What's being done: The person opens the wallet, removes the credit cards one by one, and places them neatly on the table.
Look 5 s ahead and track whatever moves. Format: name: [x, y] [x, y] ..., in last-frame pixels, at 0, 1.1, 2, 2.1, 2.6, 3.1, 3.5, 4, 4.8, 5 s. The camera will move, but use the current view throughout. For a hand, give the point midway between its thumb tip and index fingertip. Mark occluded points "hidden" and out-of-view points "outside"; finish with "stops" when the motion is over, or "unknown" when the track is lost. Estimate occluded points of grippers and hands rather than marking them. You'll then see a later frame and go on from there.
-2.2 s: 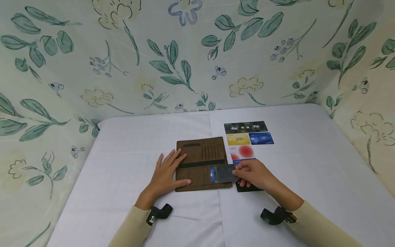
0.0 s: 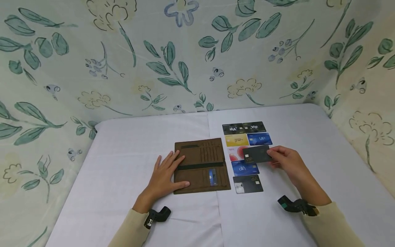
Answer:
plain black chip card: [257, 154] [267, 152] stops
right hand: [271, 151] [283, 149] [285, 150] [284, 150] [270, 153] [252, 160] [236, 168] [224, 172] stops

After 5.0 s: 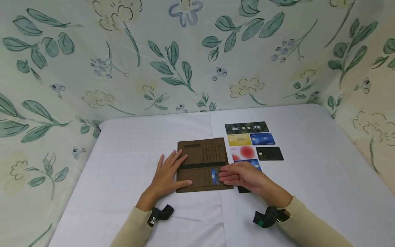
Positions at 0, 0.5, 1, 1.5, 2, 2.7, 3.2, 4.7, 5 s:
right hand: [226, 170] [225, 169] [223, 169] [222, 169] [220, 171] [220, 171] [220, 171] [218, 175] [220, 175]

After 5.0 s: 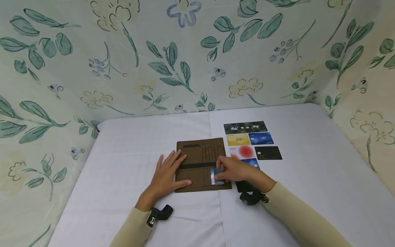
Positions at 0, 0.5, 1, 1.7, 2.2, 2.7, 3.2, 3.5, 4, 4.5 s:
dark VIP card: [218, 176] [219, 176] [219, 176] [221, 177] [221, 177] [223, 176] [224, 176] [224, 175] [226, 174] [234, 168]
right hand: [219, 175] [220, 174] [220, 174] [222, 174] [227, 176] [229, 173] [233, 175] [234, 174] [235, 172] [246, 165]

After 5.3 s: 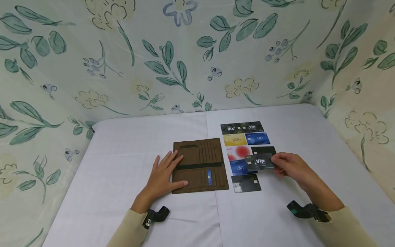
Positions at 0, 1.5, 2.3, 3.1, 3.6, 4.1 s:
dark VIP card: [260, 162] [272, 164] stops
right hand: [274, 160] [287, 165] [286, 167] stops

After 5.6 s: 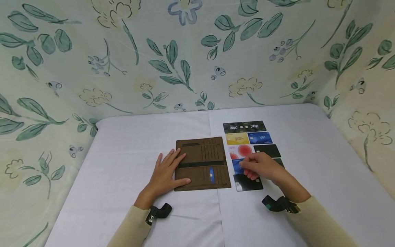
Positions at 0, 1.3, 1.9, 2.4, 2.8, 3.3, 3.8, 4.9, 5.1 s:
right hand: [244, 167] [219, 168] [216, 167] [216, 168] [216, 168] [214, 169] [215, 170] stops

